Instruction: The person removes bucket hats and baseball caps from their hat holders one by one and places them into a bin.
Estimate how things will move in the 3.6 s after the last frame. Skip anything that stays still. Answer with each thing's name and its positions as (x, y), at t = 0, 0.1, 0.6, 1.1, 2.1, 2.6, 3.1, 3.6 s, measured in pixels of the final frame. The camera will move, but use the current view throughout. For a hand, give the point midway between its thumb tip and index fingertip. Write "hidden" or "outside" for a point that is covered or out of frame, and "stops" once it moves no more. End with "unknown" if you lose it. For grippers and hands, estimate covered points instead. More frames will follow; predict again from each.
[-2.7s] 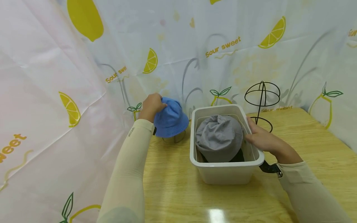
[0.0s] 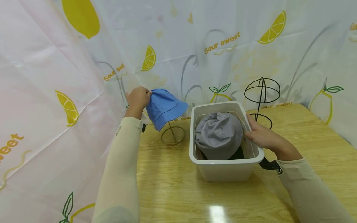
blue bucket hat: (165, 108) (164, 108) (160, 103) (153, 100) (159, 92) (168, 89) (177, 87) (191, 87)
left hand: (147, 94) (147, 94) (141, 88) (136, 81) (141, 68) (149, 63) (159, 60) (173, 60)

